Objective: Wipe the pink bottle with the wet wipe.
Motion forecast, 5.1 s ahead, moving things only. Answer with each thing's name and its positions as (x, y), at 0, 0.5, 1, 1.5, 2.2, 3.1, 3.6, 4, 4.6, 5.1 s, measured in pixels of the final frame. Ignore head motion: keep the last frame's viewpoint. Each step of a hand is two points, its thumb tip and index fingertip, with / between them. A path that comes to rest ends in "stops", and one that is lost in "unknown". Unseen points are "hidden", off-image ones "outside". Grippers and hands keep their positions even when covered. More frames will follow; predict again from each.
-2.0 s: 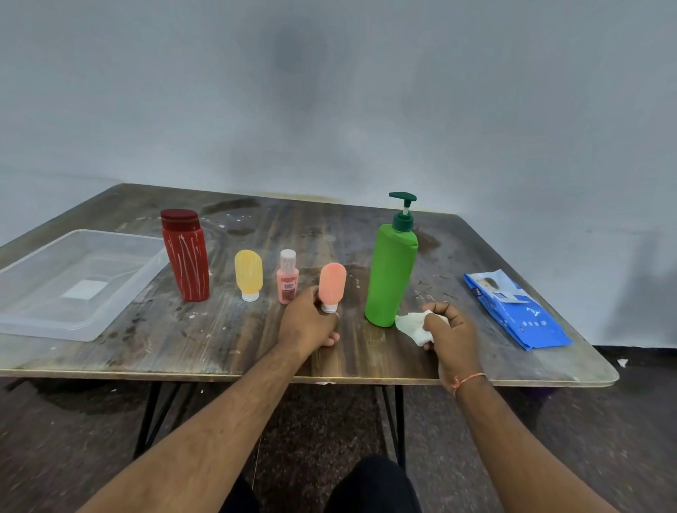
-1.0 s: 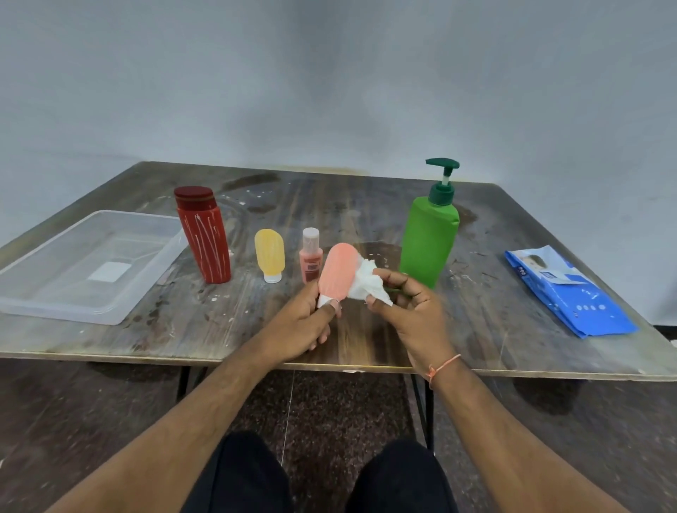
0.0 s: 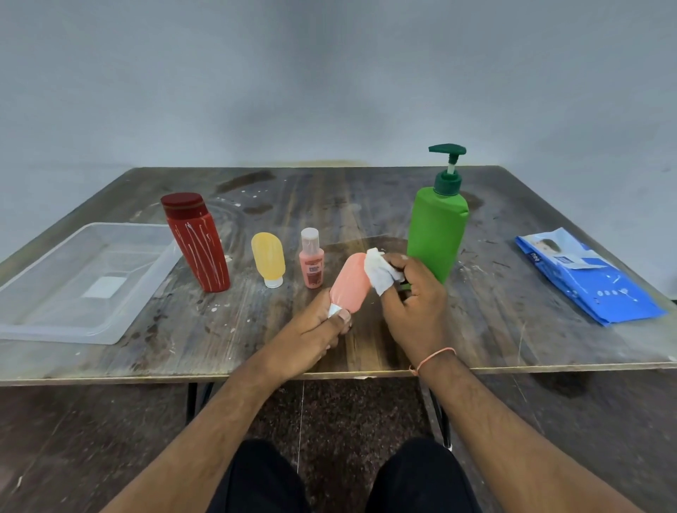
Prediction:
white wet wipe: (381, 271) (356, 296) (346, 306) (354, 289) (370, 272) (375, 271) (350, 291) (368, 274) (354, 290) (350, 283)
left hand: (344, 311)/(354, 293) (335, 297)/(352, 285) (333, 297)/(351, 275) (334, 298)/(350, 281) (333, 300)/(349, 288) (341, 305)/(352, 287) (341, 302)/(357, 282) (346, 306)/(360, 283) (341, 307)/(357, 284) (339, 301)/(353, 287)
right hand: (380, 273)/(383, 259) (360, 295)/(360, 284) (348, 307)/(347, 295) (359, 295)/(354, 281) (377, 282)/(374, 265) (382, 279)/(379, 262) (367, 294)/(358, 278) (376, 284)/(369, 261) (370, 293)/(356, 273) (363, 294)/(347, 276)

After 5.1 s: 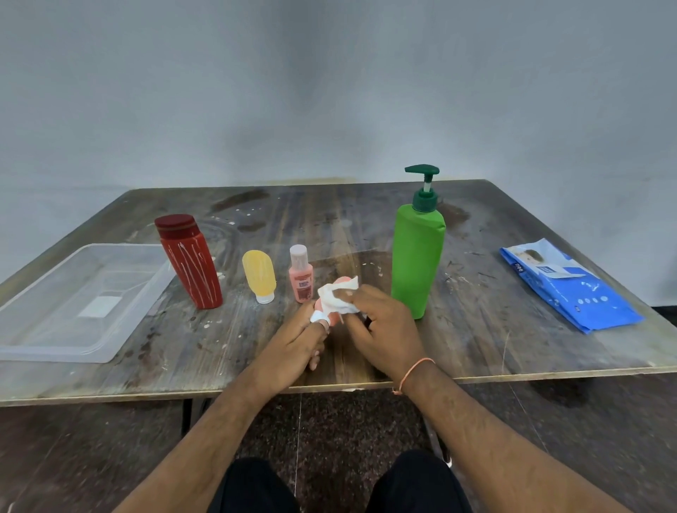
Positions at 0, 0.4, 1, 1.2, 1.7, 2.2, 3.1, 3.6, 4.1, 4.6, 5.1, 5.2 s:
salmon-pink squeeze bottle: (332, 303) (333, 288) (331, 284) (331, 281) (336, 301) (337, 302) (329, 297) (334, 285) (318, 285) (322, 283) (326, 296) (323, 296)
white wet wipe: (337, 297) (327, 307) (332, 301) (333, 298) (353, 283) (355, 285) (355, 283) (325, 315) (333, 304) (323, 307) (353, 283) (347, 287)
left hand: (327, 314)/(341, 301) (310, 295)/(330, 300) (306, 297)/(326, 315) (313, 301)/(331, 301) (320, 308)/(342, 304) (316, 307)/(338, 303) (307, 299)/(329, 302) (313, 303)/(328, 285) (328, 315)/(335, 298) (312, 299)/(331, 289) (310, 300)/(333, 299) (308, 297)/(331, 301)
right hand: (350, 308)/(334, 290) (343, 315)/(327, 297) (356, 305)/(341, 285) (357, 304)/(340, 284) (366, 298)/(358, 275) (369, 296)/(361, 273) (370, 297)/(362, 276) (343, 323)/(326, 303) (347, 313)/(334, 293) (337, 315)/(327, 300) (364, 293)/(360, 275) (356, 299)/(352, 282)

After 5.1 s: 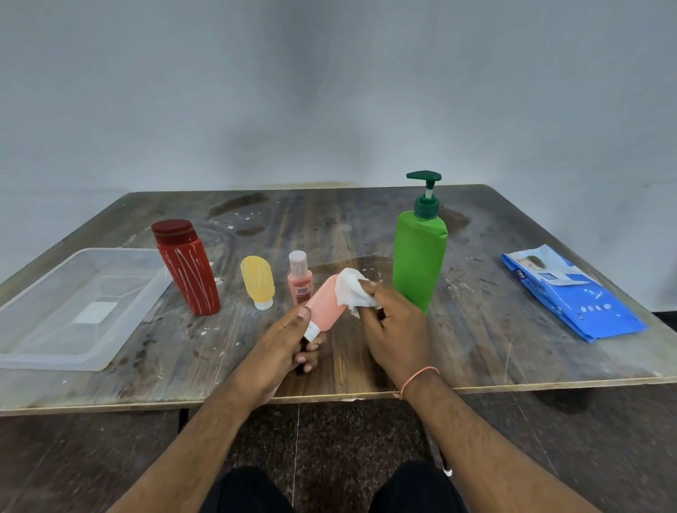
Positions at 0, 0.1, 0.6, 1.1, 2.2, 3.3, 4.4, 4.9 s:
white wet wipe: (353, 290) (347, 294) (334, 309) (357, 290) (342, 294) (341, 293) (342, 283) (355, 308)
left hand: (309, 307)/(333, 306) (307, 305)/(330, 308) (305, 301)/(325, 314) (313, 307)/(333, 308) (309, 308)/(332, 319) (292, 299)/(313, 318) (297, 297)/(322, 316) (288, 293)/(318, 313)
right hand: (364, 301)/(360, 282) (356, 306)/(352, 289) (356, 315)/(339, 295) (368, 301)/(365, 281) (356, 310)/(345, 287) (353, 307)/(344, 285) (352, 306)/(339, 287) (334, 310)/(335, 314)

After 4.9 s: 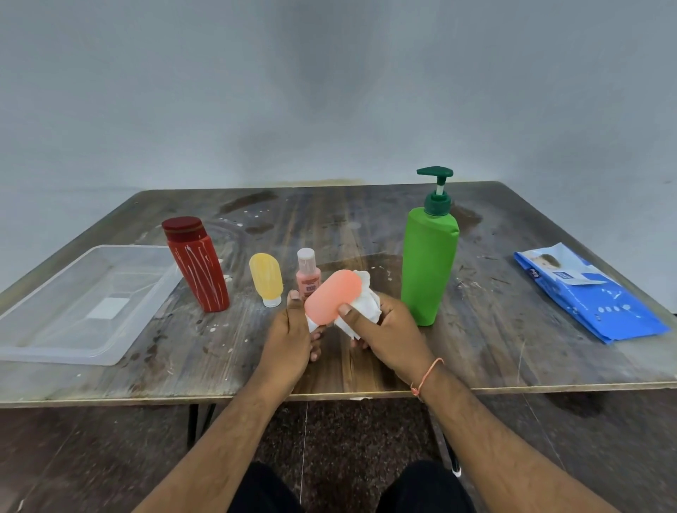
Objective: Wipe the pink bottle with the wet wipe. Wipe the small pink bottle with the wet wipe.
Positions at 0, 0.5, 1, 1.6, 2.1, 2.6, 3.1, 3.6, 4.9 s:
salmon-pink squeeze bottle: (332, 297) (331, 296) (331, 298) (341, 304) (337, 304) (340, 295) (361, 290) (373, 284) (375, 282)
white wet wipe: (364, 306) (364, 302) (349, 326) (377, 290) (361, 320) (370, 310) (428, 325) (435, 324) (402, 331)
small pink bottle with pale cap: (308, 275) (308, 275) (308, 275) (308, 275) (308, 275) (308, 275) (308, 275) (308, 275) (322, 276)
left hand: (296, 290)/(326, 311) (293, 290)/(323, 301) (292, 289)/(323, 291) (306, 292)/(329, 311) (299, 291)/(330, 294) (330, 304)/(338, 297) (359, 307)/(353, 287) (372, 300)/(368, 286) (318, 289)/(316, 273)
right hand: (343, 308)/(343, 311) (346, 310)/(346, 316) (331, 330)/(331, 335) (344, 310)/(345, 298) (341, 313)/(338, 311) (344, 303)/(349, 308) (414, 321)/(411, 319) (421, 316)/(418, 309) (389, 335)/(386, 336)

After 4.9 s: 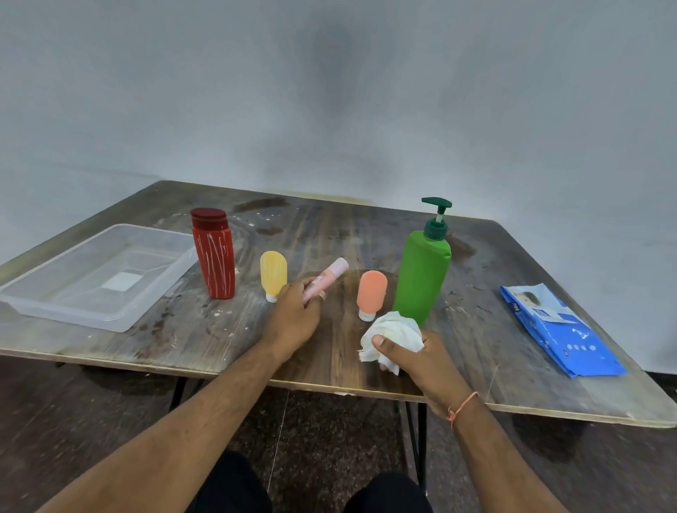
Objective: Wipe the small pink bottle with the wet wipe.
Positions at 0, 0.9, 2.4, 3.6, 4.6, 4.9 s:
white wet wipe: (390, 337) (352, 300) (307, 328) (340, 297) (342, 300) (335, 301)
small pink bottle with pale cap: (325, 280) (319, 300) (321, 300) (318, 317) (318, 314) (317, 320)
left hand: (319, 291)/(319, 277) (302, 291)/(325, 295) (302, 292)/(331, 307) (306, 292)/(327, 319) (308, 294)/(325, 328) (314, 296)/(326, 327)
right hand: (378, 339)/(375, 340) (331, 305)/(336, 293) (315, 333)/(306, 321) (351, 313)/(345, 295) (347, 313)/(345, 300) (341, 316)/(337, 300)

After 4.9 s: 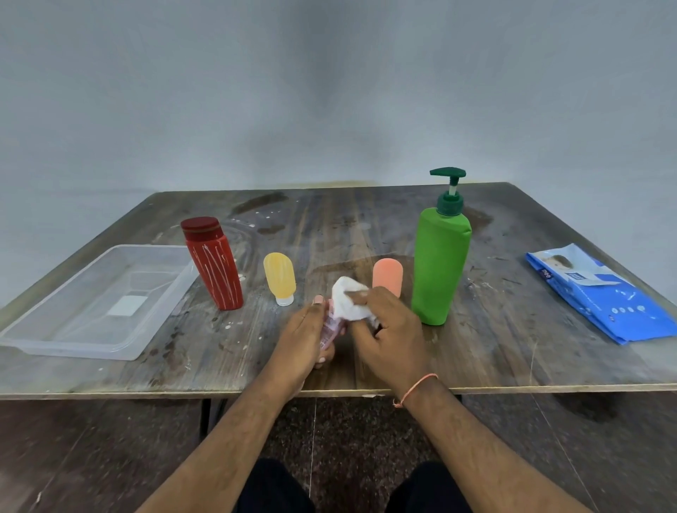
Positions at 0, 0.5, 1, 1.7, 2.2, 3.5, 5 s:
white wet wipe: (348, 298) (353, 293) (344, 299) (338, 311) (343, 304) (322, 342) (355, 290)
small pink bottle with pale cap: (332, 320) (336, 322) (327, 320) (327, 302) (324, 307) (336, 305) (334, 318)
left hand: (325, 295)/(343, 326) (313, 296)/(345, 334) (301, 292)/(346, 295) (321, 299)/(333, 293) (314, 294)/(339, 291) (300, 291)/(341, 297) (324, 296)/(343, 332)
right hand: (357, 313)/(350, 297) (361, 308)/(355, 294) (358, 319)/(344, 299) (348, 322)/(337, 305) (347, 317)/(345, 300) (336, 341)/(321, 329) (360, 304)/(355, 290)

